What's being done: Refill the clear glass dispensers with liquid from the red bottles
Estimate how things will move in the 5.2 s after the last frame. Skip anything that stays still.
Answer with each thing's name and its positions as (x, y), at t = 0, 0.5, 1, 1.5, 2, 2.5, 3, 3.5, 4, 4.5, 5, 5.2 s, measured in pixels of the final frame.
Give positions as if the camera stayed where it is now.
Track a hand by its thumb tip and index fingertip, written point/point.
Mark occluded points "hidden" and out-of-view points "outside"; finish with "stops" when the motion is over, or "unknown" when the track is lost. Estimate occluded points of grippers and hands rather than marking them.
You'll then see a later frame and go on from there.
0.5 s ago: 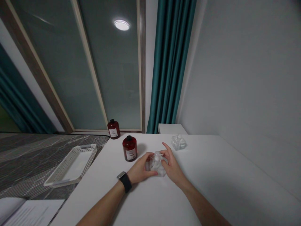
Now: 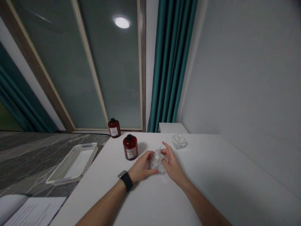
right hand: (162, 161)/(162, 143) (161, 161)/(160, 144) (157, 159)/(159, 144) (159, 160)/(158, 146) (159, 160)/(158, 146) (158, 161)/(157, 145) (157, 161)/(157, 147) (159, 159)/(156, 150) (159, 159)/(158, 148) (158, 160)/(156, 147) (156, 162)/(158, 144) (160, 166)/(159, 147)

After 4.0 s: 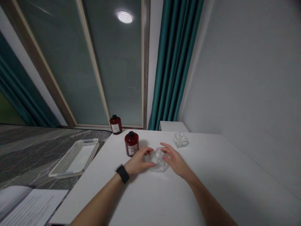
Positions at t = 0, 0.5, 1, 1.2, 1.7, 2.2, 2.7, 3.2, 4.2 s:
clear glass dispenser: (159, 162) (158, 162) (159, 162) (158, 162) (157, 160) (156, 160) (156, 160) (159, 155) (158, 146)
white dispenser pump head: (159, 152) (159, 152) (160, 152) (159, 152) (158, 150) (156, 150) (157, 150) (161, 146) (158, 137)
red bottle with white label: (132, 144) (132, 144) (132, 144) (132, 144) (131, 143) (131, 144) (136, 141) (149, 131) (149, 130)
left hand: (155, 165)/(154, 152) (155, 165)/(154, 153) (157, 167)/(155, 153) (155, 164)/(154, 151) (134, 143)/(128, 135) (135, 140)/(126, 134) (139, 137)/(134, 132) (153, 127)/(148, 124) (143, 148)/(144, 145)
right hand: (161, 156)/(159, 145) (159, 158)/(158, 144) (157, 159)/(159, 141) (161, 163)/(161, 144) (160, 162)/(160, 146) (159, 162)/(159, 146) (160, 162)/(159, 145) (163, 156)/(163, 142) (159, 145)/(159, 138)

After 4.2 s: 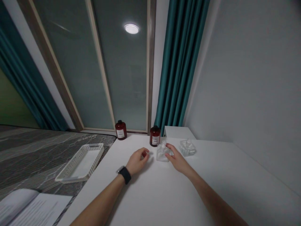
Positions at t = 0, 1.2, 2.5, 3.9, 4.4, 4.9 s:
clear glass dispenser: (163, 154) (162, 149) (162, 149) (142, 148) stops
white dispenser pump head: (164, 144) (163, 141) (163, 141) (141, 140) stops
red bottle with white label: (121, 130) (119, 130) (162, 164) (161, 160) stops
black bottle cap: (120, 122) (119, 122) (163, 152) (162, 148) (160, 147) (159, 148)
left hand: (148, 155)/(149, 152) (124, 130)/(118, 125) (158, 161)/(158, 146) (138, 150)/(139, 141) (153, 150)/(156, 145) (161, 150)/(162, 150)
right hand: (165, 153)/(164, 145) (140, 158)/(135, 152) (173, 153)/(168, 152) (165, 158)/(164, 148) (167, 156)/(163, 149) (164, 159)/(163, 152)

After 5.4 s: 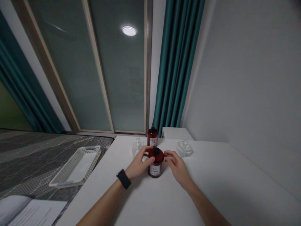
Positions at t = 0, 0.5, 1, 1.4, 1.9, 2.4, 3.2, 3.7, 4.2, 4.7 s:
black bottle cap: (157, 151) (162, 153) (162, 153) (162, 153) (162, 153) (162, 152) (162, 153) (162, 152) (171, 148) (170, 155)
left hand: (155, 158)/(154, 149) (159, 161)/(158, 152) (159, 161)/(159, 155) (159, 161)/(159, 158) (159, 161)/(159, 155) (160, 161)/(160, 155) (159, 161)/(160, 155) (159, 161)/(160, 156) (158, 161)/(159, 156) (157, 163)/(156, 151)
right hand: (166, 157)/(163, 153) (170, 155)/(166, 148) (169, 155)/(166, 147) (168, 154)/(165, 146) (167, 155)/(165, 147) (167, 155)/(165, 147) (165, 157)/(162, 150) (163, 156)/(162, 149) (171, 151)/(174, 148) (171, 157)/(168, 151)

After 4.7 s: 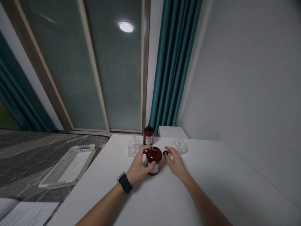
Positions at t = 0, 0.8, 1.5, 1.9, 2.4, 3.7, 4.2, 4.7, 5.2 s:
red bottle with white label: (154, 161) (148, 156) (148, 156) (148, 156) (147, 153) stops
clear glass dispenser: (180, 148) (180, 148) (180, 147) (178, 148) (164, 168) (153, 186) stops
white dispenser pump head: (181, 141) (181, 141) (181, 141) (180, 140) (166, 160) (154, 177) stops
left hand: (153, 161)/(152, 149) (147, 153)/(145, 141) (146, 154)/(147, 146) (146, 153)/(147, 149) (145, 152)/(147, 148) (156, 180)/(158, 177) (157, 180)/(159, 178) (157, 184)/(154, 175) (150, 193)/(151, 171)
right hand: (166, 155)/(164, 149) (167, 156)/(163, 150) (177, 147)/(185, 142) (175, 148)/(182, 142) (165, 174)/(169, 160) (155, 195)/(159, 163) (156, 195)/(159, 164) (157, 194)/(160, 164) (163, 184)/(162, 166)

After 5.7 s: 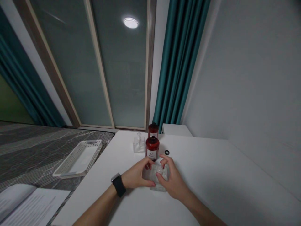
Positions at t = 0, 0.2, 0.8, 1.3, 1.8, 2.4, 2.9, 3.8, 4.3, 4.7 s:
white dispenser pump head: (160, 169) (160, 170) (160, 170) (160, 170) (161, 170) (160, 170) (160, 170) (161, 169) (164, 165) (166, 166)
right hand: (159, 174)/(159, 157) (161, 176)/(161, 157) (160, 175)/(164, 157) (162, 176)/(163, 158) (161, 175)/(164, 156) (162, 176)/(163, 157) (161, 176)/(163, 156) (162, 175)/(162, 158) (164, 170)/(166, 157) (167, 170)/(168, 158)

